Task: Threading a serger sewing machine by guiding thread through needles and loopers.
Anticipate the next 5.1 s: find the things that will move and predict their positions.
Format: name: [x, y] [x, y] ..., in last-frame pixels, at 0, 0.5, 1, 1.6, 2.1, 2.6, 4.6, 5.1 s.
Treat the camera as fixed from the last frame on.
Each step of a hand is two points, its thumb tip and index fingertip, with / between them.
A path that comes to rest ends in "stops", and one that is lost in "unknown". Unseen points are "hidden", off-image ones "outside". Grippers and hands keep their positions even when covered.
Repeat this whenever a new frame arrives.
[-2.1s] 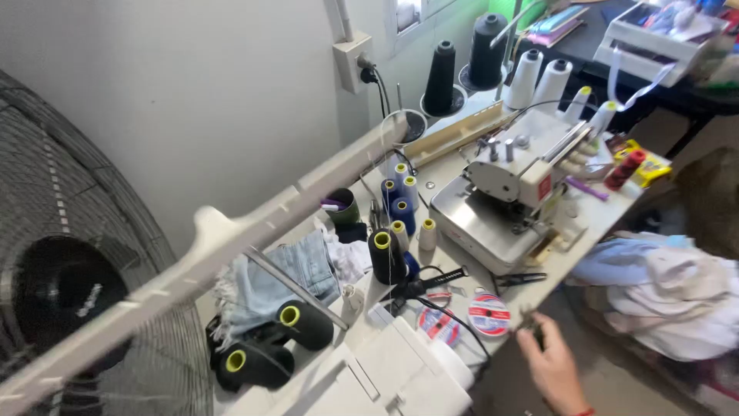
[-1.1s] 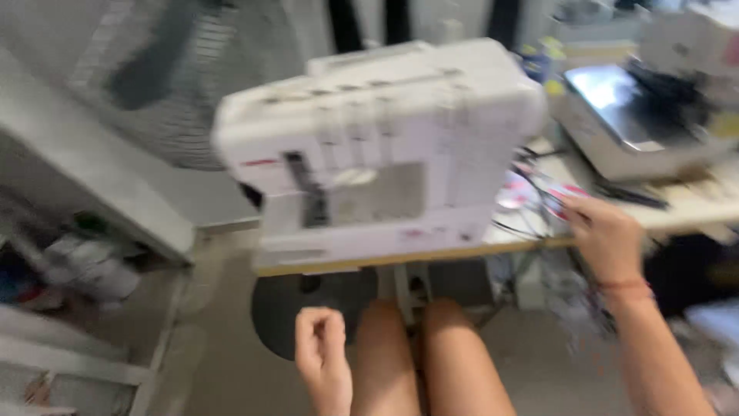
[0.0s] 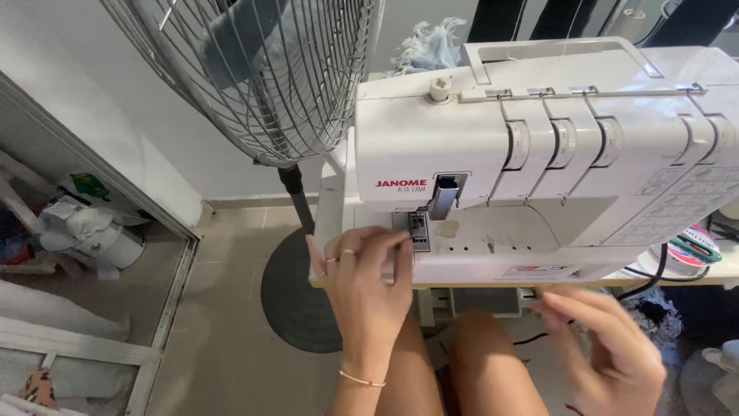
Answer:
white thread: hidden hidden hidden hidden [447, 351] hidden hidden [553, 350]
left hand: [408, 246]/[408, 238] [437, 230]/[398, 210] [419, 217]/[412, 212] [424, 293]/[431, 299] [396, 332]/[394, 342] [450, 344]/[426, 359] [383, 360]/[403, 359] [407, 361]/[398, 381]
right hand: [549, 313]/[546, 298] [470, 186]/[482, 188] [457, 199]/[448, 178] [468, 251]/[455, 236] [423, 314]/[405, 303] unknown

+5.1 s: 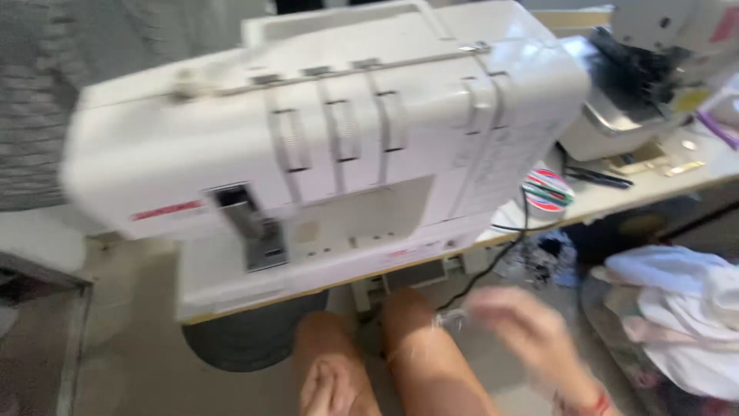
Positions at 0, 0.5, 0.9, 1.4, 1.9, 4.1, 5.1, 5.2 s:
green thread snips: [545, 193] [536, 181] [458, 269] [345, 396] [348, 391] [580, 181] hidden hidden
white thread: [448, 318] [386, 387] [369, 391] [360, 407] [361, 401] hidden hidden hidden
left hand: [334, 357]/[330, 379] [358, 385]/[373, 385] [352, 398]/[367, 405] [348, 401]/[364, 410] [346, 401]/[362, 412] [335, 367]/[341, 365] [186, 335]/[170, 335] [185, 331]/[173, 332]
right hand: [483, 325]/[468, 315] [542, 186]/[542, 181] [529, 347]/[530, 327] [361, 398]/[370, 411] [362, 387]/[377, 408] [612, 201]/[590, 190] [471, 238]/[501, 214] [473, 240]/[508, 205]

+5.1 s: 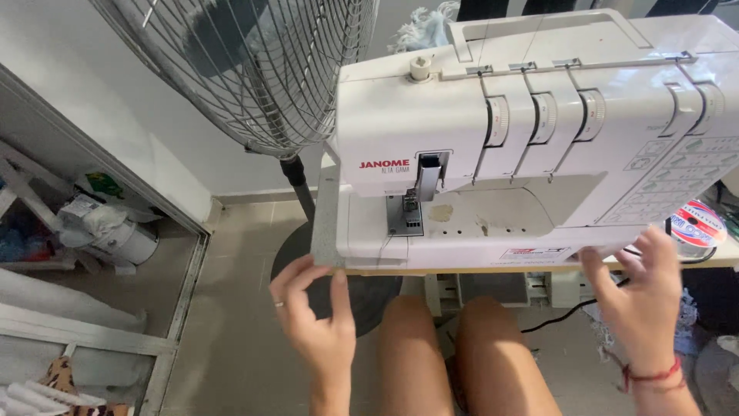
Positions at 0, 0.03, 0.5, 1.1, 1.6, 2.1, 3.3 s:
white serger front cover: [508, 240] [508, 240] [508, 240] [508, 240] [508, 240] [508, 240] [531, 291]
white thread: hidden hidden hidden hidden [410, 274] [436, 284] hidden
left hand: [338, 275]/[328, 271] [339, 271]/[332, 269] [368, 249]/[374, 233] [363, 252]/[366, 232] [381, 314]/[409, 331] [385, 311]/[418, 337] [375, 241]/[403, 258]
right hand: [595, 255]/[637, 237] [598, 257]/[649, 228] [421, 205]/[442, 223] [440, 213]/[444, 209] [432, 359]/[420, 345] [442, 330]/[426, 342] [594, 300]/[620, 264]

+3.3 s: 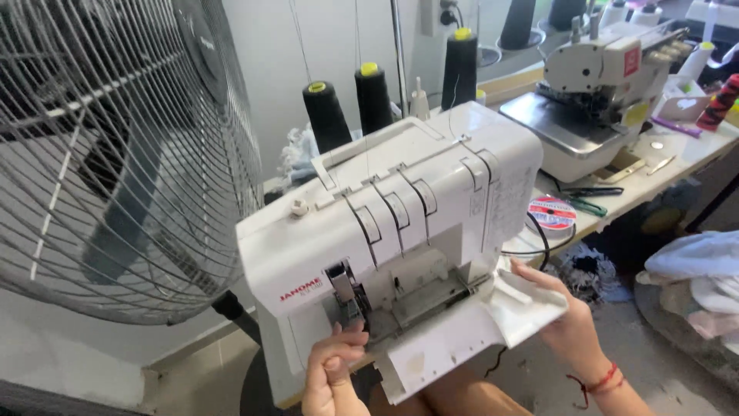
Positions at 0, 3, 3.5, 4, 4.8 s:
white serger front cover: [473, 329] [447, 289] [438, 297] stops
left hand: [327, 357]/[359, 358] outside outside outside [260, 298]/[267, 316]
right hand: [519, 313]/[519, 277] [518, 257]/[521, 244] [463, 373]/[445, 364] outside unknown

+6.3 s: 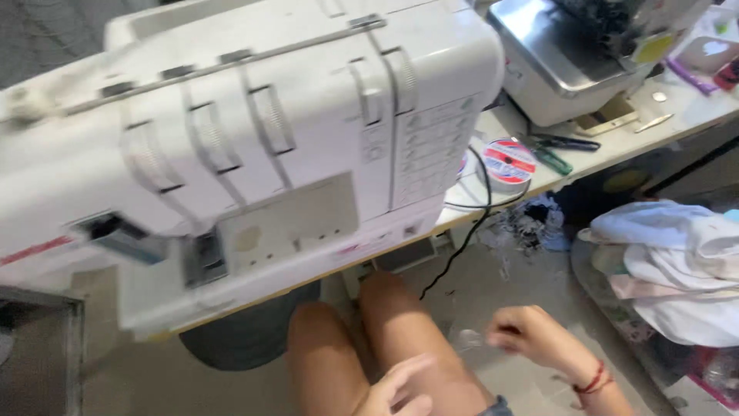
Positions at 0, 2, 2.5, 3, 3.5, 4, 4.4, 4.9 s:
black needle thread: hidden hidden [185, 247] [179, 275] [172, 306] [172, 306] [172, 306] hidden
left hand: [429, 404]/[432, 367] [146, 265]/[157, 251] [169, 265]/[168, 262] [174, 302]/[166, 301] [314, 356]/[320, 390] [137, 249]/[136, 233] [103, 329]/[108, 332] [173, 263]/[156, 255]

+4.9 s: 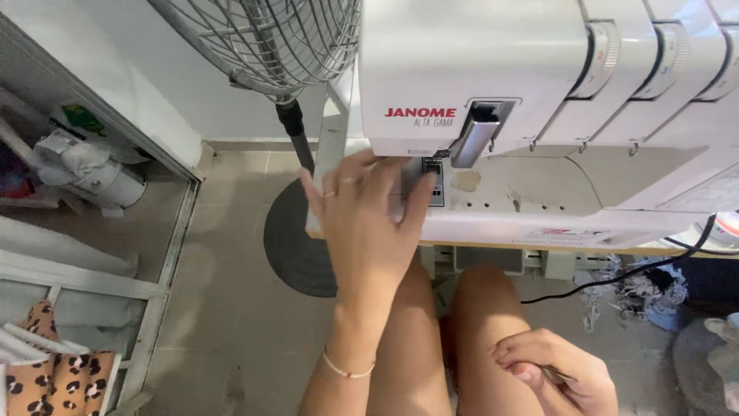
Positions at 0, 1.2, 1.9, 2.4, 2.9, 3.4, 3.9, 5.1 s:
metal tweezers: hidden hidden [493, 188] [496, 188] [480, 179] [476, 185] [472, 184] [543, 356]
black needle thread: hidden [424, 236] [411, 241] [440, 191] [455, 181] [453, 183] [456, 182] [445, 190]
left hand: [429, 180]/[413, 167] [427, 311]/[433, 314] [401, 302]/[407, 302] [440, 188]/[428, 186] [426, 179]/[442, 183] [427, 173]/[440, 183] [438, 175]/[437, 186] [438, 205]/[439, 196]
right hand: [522, 365]/[502, 365] [479, 255]/[476, 242] [519, 197]/[518, 195] [512, 193]/[520, 189] [506, 186]/[508, 185] [502, 195]/[506, 197] [485, 190]/[487, 198] [562, 337]/[556, 330]

